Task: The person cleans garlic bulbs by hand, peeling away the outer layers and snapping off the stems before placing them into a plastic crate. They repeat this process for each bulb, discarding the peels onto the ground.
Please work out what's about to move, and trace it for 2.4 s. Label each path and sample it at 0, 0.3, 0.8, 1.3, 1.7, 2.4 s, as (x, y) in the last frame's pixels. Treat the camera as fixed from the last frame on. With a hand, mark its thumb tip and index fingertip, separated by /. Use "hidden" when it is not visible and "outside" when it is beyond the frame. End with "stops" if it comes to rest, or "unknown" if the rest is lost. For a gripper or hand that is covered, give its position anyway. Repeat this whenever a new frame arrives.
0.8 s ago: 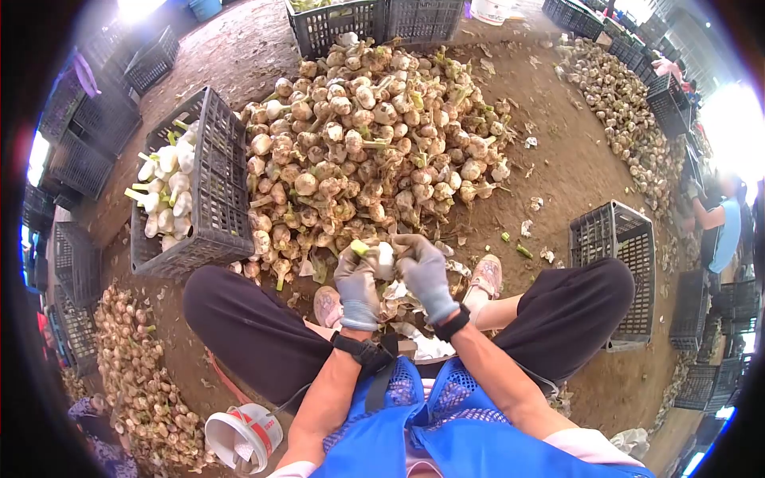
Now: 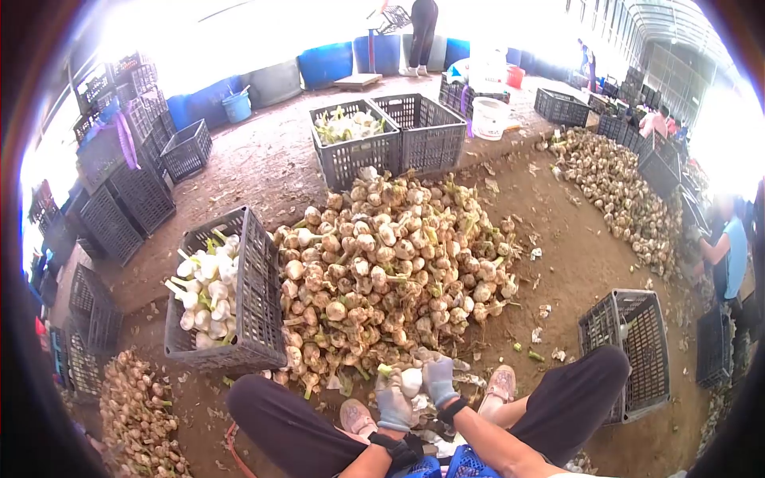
white garlic bulb with green stem: (410, 381) (376, 371) (388, 375) hidden hidden hidden
brown unpeeled garlic bulb: hidden hidden hidden hidden (486, 273) (389, 357)
left hand: (395, 371)/(397, 368) (358, 365)/(366, 355) (378, 369)/(382, 366) (370, 366)/(382, 373) (386, 357)/(405, 365) (377, 361)/(384, 345)
right hand: (422, 352)/(417, 356) (427, 394)/(435, 389) (398, 378)/(386, 372) (380, 281)/(380, 281) (476, 289)/(485, 283) (420, 344)/(414, 335)

